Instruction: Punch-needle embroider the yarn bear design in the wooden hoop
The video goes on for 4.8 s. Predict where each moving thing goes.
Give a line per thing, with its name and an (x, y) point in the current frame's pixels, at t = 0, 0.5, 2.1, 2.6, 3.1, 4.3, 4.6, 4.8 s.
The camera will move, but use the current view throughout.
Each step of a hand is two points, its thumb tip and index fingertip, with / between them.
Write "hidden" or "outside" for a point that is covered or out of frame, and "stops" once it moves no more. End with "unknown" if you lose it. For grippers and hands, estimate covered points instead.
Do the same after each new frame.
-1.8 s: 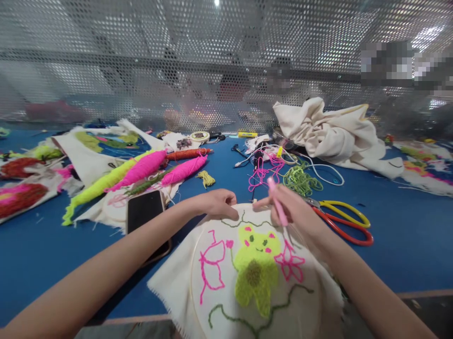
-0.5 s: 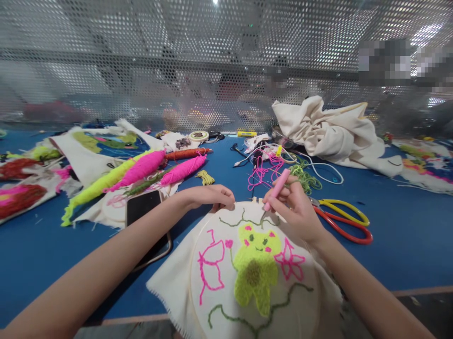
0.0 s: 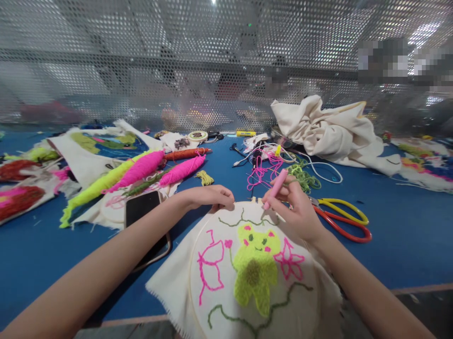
wooden embroidery hoop with bear design fabric: (255, 277) (255, 277) hidden hidden hidden (246, 254) (246, 256) (246, 260)
pink punch needle: (275, 189) (272, 192) (288, 197) (284, 196) (279, 195) (267, 190) (264, 194) (265, 196)
right hand: (270, 197)/(273, 188) (265, 202)/(272, 193) (265, 199)/(266, 201) (263, 200)/(263, 202) (259, 201)/(262, 204) (255, 198)/(256, 201) (255, 201)/(254, 204) (255, 202)/(253, 206)

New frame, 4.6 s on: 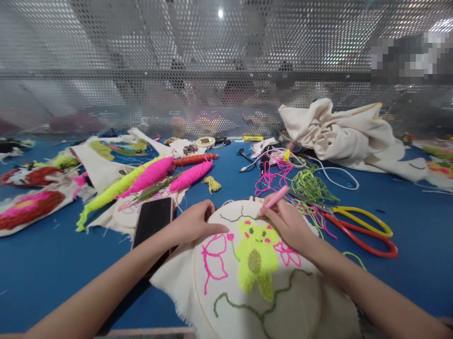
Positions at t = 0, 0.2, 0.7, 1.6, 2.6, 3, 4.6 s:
wooden embroidery hoop with bear design fabric: (255, 267) (256, 272) (258, 273) (259, 270) (262, 272) (261, 272) (267, 281)
pink punch needle: (273, 201) (275, 203) (272, 210) (296, 198) (298, 198) (298, 198) (282, 208)
smartphone: (153, 229) (153, 229) (153, 229) (153, 229) (153, 229) (153, 229) (147, 254)
left hand: (229, 228)/(215, 218) (228, 236)/(225, 221) (229, 239)/(236, 213) (228, 237)/(235, 208) (230, 240)/(238, 211) (230, 240)/(237, 212) (172, 229)/(148, 207)
right hand: (264, 208)/(263, 211) (264, 210)/(262, 214) (259, 218)/(262, 220) (275, 206)/(272, 209) (278, 205)/(272, 205) (278, 205)/(274, 204) (277, 211)/(269, 213)

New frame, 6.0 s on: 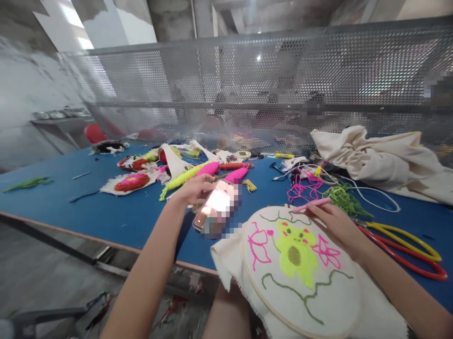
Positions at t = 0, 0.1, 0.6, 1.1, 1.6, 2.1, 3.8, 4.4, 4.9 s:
wooden embroidery hoop with bear design fabric: (299, 264) (298, 263) (298, 264) (298, 263) (298, 264) (298, 263) (290, 228) (288, 254) (289, 255)
pink punch needle: (312, 204) (313, 205) (313, 204) (313, 205) (313, 205) (313, 204) (309, 203) (291, 189) (293, 195)
smartphone: (215, 207) (221, 193) (240, 190) (240, 190) (240, 190) (241, 189) (266, 143) stops
left hand: (216, 185)/(216, 180) (214, 177)/(209, 169) (232, 177)/(228, 169) (232, 177)/(231, 170) (231, 177)/(230, 171) (231, 178)/(230, 170) (256, 133)/(255, 133) (264, 203)/(255, 211) (269, 207)/(256, 212)
right hand: (308, 205)/(297, 207) (309, 205)/(298, 208) (307, 205)/(298, 207) (307, 205)/(300, 209) (308, 206)/(298, 208) (309, 206)/(302, 207) (303, 203)/(294, 210) (287, 191)/(283, 201) (285, 201)/(285, 207)

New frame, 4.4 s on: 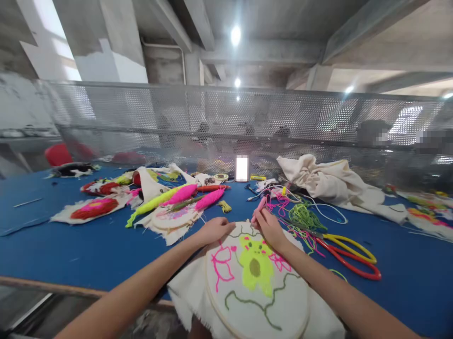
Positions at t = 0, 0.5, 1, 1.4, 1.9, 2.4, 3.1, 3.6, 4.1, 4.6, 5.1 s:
pink punch needle: (259, 209) (261, 214) (266, 218) (248, 217) hidden hidden (246, 215) (253, 218) (259, 221) (264, 219) (267, 216)
left hand: (236, 224)/(228, 233) (241, 228)/(229, 234) (268, 222)/(269, 213) (256, 213)/(256, 215) (251, 214)/(255, 212) (249, 210)/(253, 206) (249, 210)/(253, 202) (257, 217)/(262, 198) (249, 211)/(248, 208) (245, 215)/(236, 228) (252, 218)/(244, 223)
right hand: (255, 210)/(254, 221) (254, 220)/(255, 227) (260, 230)/(259, 236) (258, 224)/(258, 224) (276, 202)/(268, 198) (272, 203)/(255, 216) (259, 217)/(257, 225) (255, 235)/(247, 226) (253, 227)/(249, 228) (254, 224)/(250, 223) (256, 220)/(254, 219)

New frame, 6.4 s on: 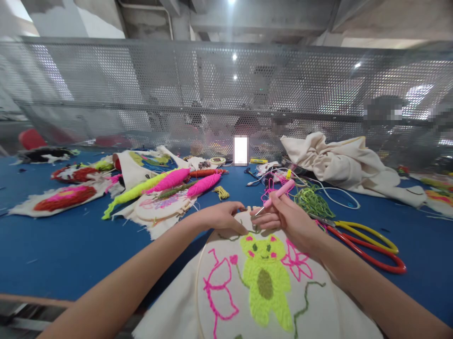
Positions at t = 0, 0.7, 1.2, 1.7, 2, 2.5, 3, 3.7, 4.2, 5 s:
pink punch needle: (277, 195) (272, 194) (267, 195) (264, 193) (263, 193) (259, 193) (259, 192) (260, 194) (263, 196) (262, 202)
left hand: (250, 233)/(248, 218) (265, 200)/(270, 208) (273, 201)/(273, 200) (267, 198)/(262, 216) (265, 198)/(260, 215) (261, 196)/(262, 209) (260, 195)/(263, 205) (260, 198)/(264, 211) (265, 203)/(263, 215) (261, 222)/(266, 190)
right hand: (270, 194)/(269, 203) (262, 204)/(263, 206) (260, 208)/(268, 213) (283, 182)/(271, 180) (292, 177)/(282, 175) (295, 179)/(289, 167) (301, 179)/(296, 161) (292, 178)/(287, 174) (276, 186)/(270, 208) (266, 206)/(262, 202)

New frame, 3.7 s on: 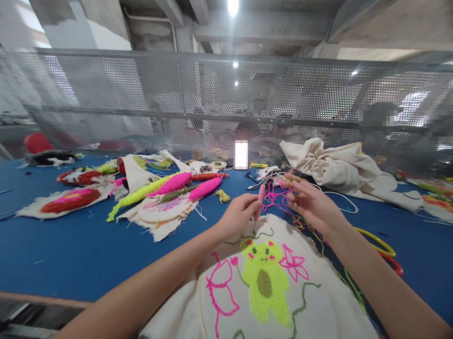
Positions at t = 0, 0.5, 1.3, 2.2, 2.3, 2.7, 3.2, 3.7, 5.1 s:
pink punch needle: (260, 198) (264, 199) (262, 205) (266, 206) (267, 205) stops
left hand: (261, 202)/(264, 214) (265, 206)/(263, 218) (261, 225)/(266, 193) (264, 225)/(264, 195) (265, 224)/(264, 195) (265, 223)/(266, 196) (264, 221)/(265, 195) (264, 219)/(263, 194) (265, 222)/(265, 197)
right hand: (291, 182)/(286, 178) (275, 190)/(270, 211) (266, 209)/(262, 205) (279, 190)/(272, 190) (279, 190)/(274, 190) (279, 191)/(275, 190) (281, 189)/(278, 187) (284, 187)/(280, 185) (280, 189)/(276, 188)

